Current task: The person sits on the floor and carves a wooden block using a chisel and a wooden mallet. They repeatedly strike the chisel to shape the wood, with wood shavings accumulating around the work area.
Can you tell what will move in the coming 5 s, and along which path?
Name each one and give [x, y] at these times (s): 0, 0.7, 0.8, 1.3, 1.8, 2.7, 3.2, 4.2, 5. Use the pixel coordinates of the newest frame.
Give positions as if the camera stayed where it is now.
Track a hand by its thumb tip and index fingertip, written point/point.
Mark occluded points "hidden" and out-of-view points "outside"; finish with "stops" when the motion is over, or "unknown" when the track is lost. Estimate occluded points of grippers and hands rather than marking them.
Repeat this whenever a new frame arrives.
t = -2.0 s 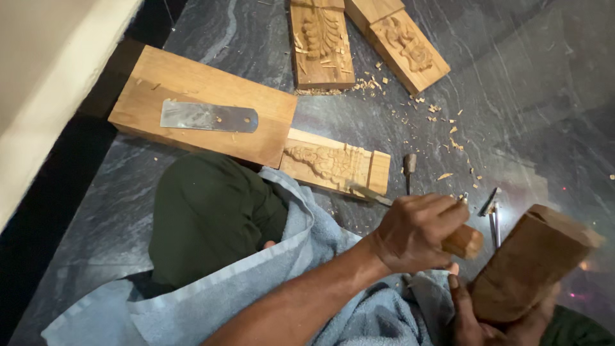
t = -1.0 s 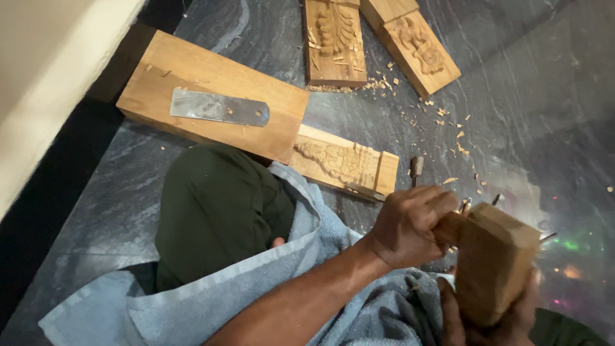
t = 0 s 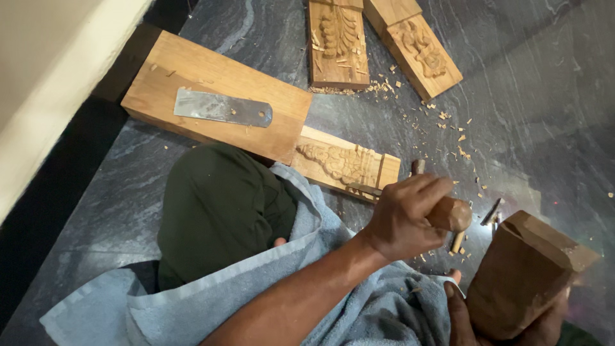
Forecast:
wooden block mallet: [525, 277] [530, 249] [495, 236] [489, 237] [525, 262] [473, 278] [446, 219] [449, 227] [448, 232]
large chisel with light wooden handle: [425, 206] [427, 200] [425, 203] [423, 204] [371, 130] [363, 111] [397, 139] [410, 143] [410, 143]
small chisel with dark handle: [418, 168] [418, 168] [418, 168] [418, 168] [418, 168] [418, 168] [418, 168] [471, 219] [390, 177]
left hand: [454, 215]/[452, 196] [453, 212]/[445, 190] [452, 209]/[445, 196] [442, 205]/[440, 191] [406, 122]/[394, 115] [399, 84]/[387, 79] [417, 155]/[444, 140] [414, 196]/[414, 194] [355, 168]/[351, 169]
right hand: [453, 287]/[559, 267] [458, 276]/[560, 263] [457, 274]/[555, 260] [461, 281]/[546, 261] [456, 283]/[538, 268] [442, 287]/[456, 276] [425, 234]/[463, 219] [430, 242]/[457, 235] [430, 247]/[459, 239]

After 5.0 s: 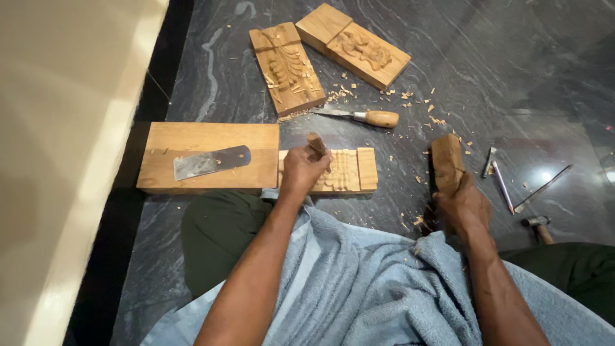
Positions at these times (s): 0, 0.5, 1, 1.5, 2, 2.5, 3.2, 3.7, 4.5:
wooden block mallet: [448, 175] [448, 169] [448, 145] [436, 136] [376, 127] [355, 112] [395, 126] [399, 126] [381, 124]
small chisel with dark handle: [320, 152] [315, 161] [317, 158] [318, 157] [321, 161] [325, 161] [301, 151] [318, 156] [333, 159]
left hand: [329, 156]/[328, 158] [327, 167]/[329, 170] [330, 166]/[329, 169] [332, 165]/[329, 167] [331, 166]/[326, 171] [334, 168]/[330, 171] [319, 154]/[324, 158] [331, 164]/[330, 167] [340, 166]/[338, 162]
right hand: [435, 195]/[462, 176] [435, 185]/[454, 163] [431, 177]/[466, 140] [419, 179]/[466, 132] [378, 174]/[410, 113] [364, 163]/[382, 102] [390, 173]/[423, 116] [395, 172]/[431, 113] [382, 171]/[412, 114]

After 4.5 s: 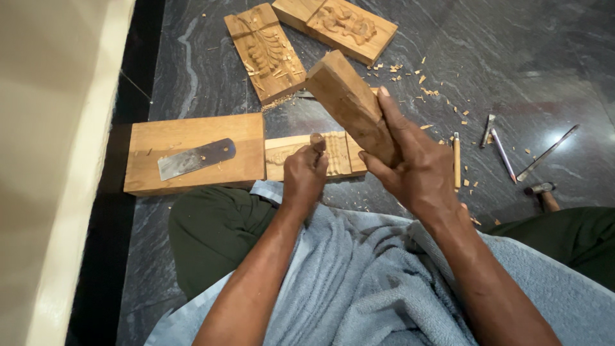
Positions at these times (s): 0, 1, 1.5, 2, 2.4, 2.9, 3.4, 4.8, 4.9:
wooden block mallet: [354, 108] [367, 112] [361, 112] [350, 114] [350, 113] [322, 113] [347, 106] [331, 120] [328, 133]
small chisel with dark handle: [317, 148] [298, 148] [305, 148] [303, 147] [305, 148] [308, 149] [301, 151] [315, 150] [315, 156]
left hand: [325, 156]/[323, 151] [313, 154]/[313, 159] [316, 155]/[312, 159] [316, 153]/[314, 161] [316, 154]/[313, 159] [320, 157]/[315, 162] [315, 156]/[309, 163] [323, 159]/[318, 158] [324, 160]/[320, 154]
right hand: [363, 157]/[383, 93] [376, 162]/[394, 96] [371, 161]/[387, 98] [363, 164]/[377, 101] [363, 164]/[377, 100] [347, 158]/[344, 102] [366, 157]/[374, 95] [355, 163]/[349, 110] [359, 164]/[346, 116]

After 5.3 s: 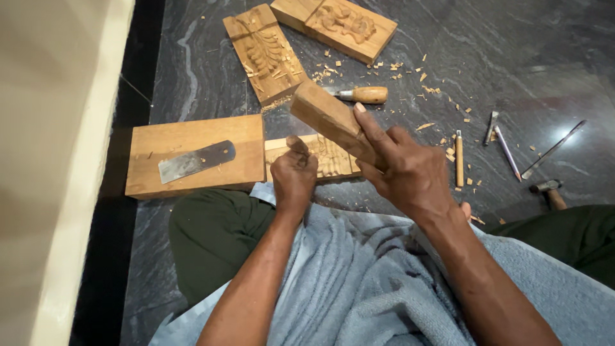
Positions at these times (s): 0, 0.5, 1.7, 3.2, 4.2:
wooden block mallet: [338, 123] [333, 122] [360, 130] [418, 144] [416, 143]
small chisel with dark handle: [300, 150] [305, 151] [272, 147] [326, 132] [319, 139]
left hand: [312, 156]/[309, 163] [318, 158]/[314, 162] [292, 147]/[295, 150] [335, 140]/[325, 137] [329, 149]/[316, 148]
right hand: [361, 166]/[360, 109] [359, 166]/[357, 108] [361, 169]/[379, 125] [395, 165]/[412, 156] [394, 164]/[410, 156]

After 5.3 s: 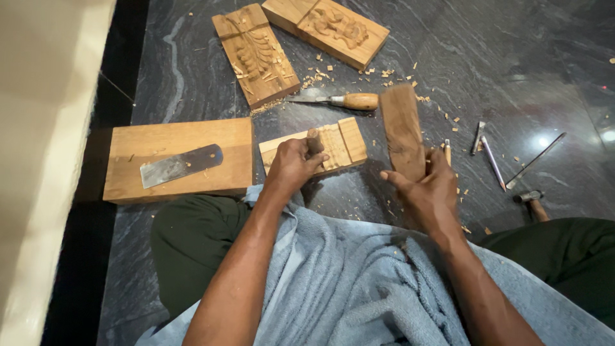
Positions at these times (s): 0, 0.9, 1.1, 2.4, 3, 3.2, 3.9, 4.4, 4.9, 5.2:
wooden block mallet: [404, 136] [342, 102] [336, 126] [390, 135] [388, 135] [385, 135] [346, 137] [336, 137] [396, 160] [408, 162]
small chisel with dark handle: [315, 146] [318, 145] [318, 147] [299, 137] [310, 146] [311, 145] [317, 150] [315, 151] [295, 127] [299, 134]
left hand: [326, 158]/[310, 157] [328, 159]/[317, 154] [328, 159]/[318, 153] [310, 146]/[307, 147] [318, 155]/[310, 156] [320, 154]/[312, 154] [323, 159]/[319, 149] [321, 159]/[317, 156] [303, 137]/[299, 137] [291, 139]/[293, 136]
right hand: [386, 172]/[414, 152] [358, 152]/[366, 88] [364, 158]/[353, 100] [390, 181]/[416, 121] [387, 181]/[413, 121] [386, 181]/[410, 122] [368, 182]/[369, 124] [360, 180]/[364, 120] [380, 190]/[410, 145] [403, 184]/[425, 156]

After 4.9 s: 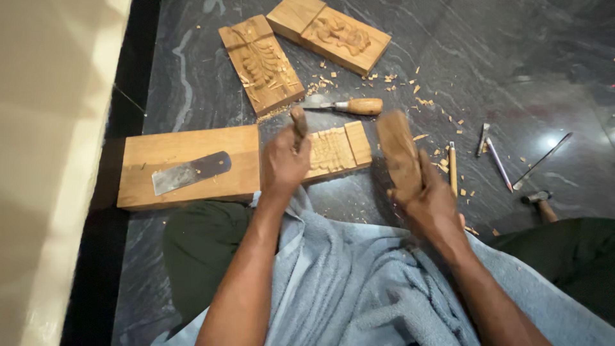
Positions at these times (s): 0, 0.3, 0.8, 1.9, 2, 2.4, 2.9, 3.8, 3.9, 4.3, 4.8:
wooden block mallet: [401, 159] [412, 161] [420, 165] [420, 165] [420, 165] [417, 161] stops
small chisel with dark handle: [299, 129] [303, 136] [299, 158] [252, 104] [254, 104] [287, 123] [283, 127] [286, 125] [287, 124] [290, 123] [285, 118]
pale wooden block with figure carving: [320, 154] [320, 154] [324, 167] [304, 171] [310, 173] stops
left hand: [307, 139]/[303, 138] [295, 141]/[297, 138] [301, 177]/[303, 185] [260, 95]/[263, 87] [263, 99]/[267, 93] [300, 128]/[300, 134] [295, 123]/[299, 129] [300, 127]/[294, 139] [301, 127]/[293, 138] [304, 127]/[302, 138] [301, 122]/[305, 123]
right hand: [386, 189]/[414, 144] [408, 182]/[429, 154] [322, 164]/[340, 161] [317, 190]/[320, 127] [342, 177]/[353, 119] [401, 180]/[420, 142] [405, 181]/[424, 144] [404, 180]/[424, 144] [404, 180]/[424, 146] [405, 179]/[424, 148] [408, 174]/[427, 145]

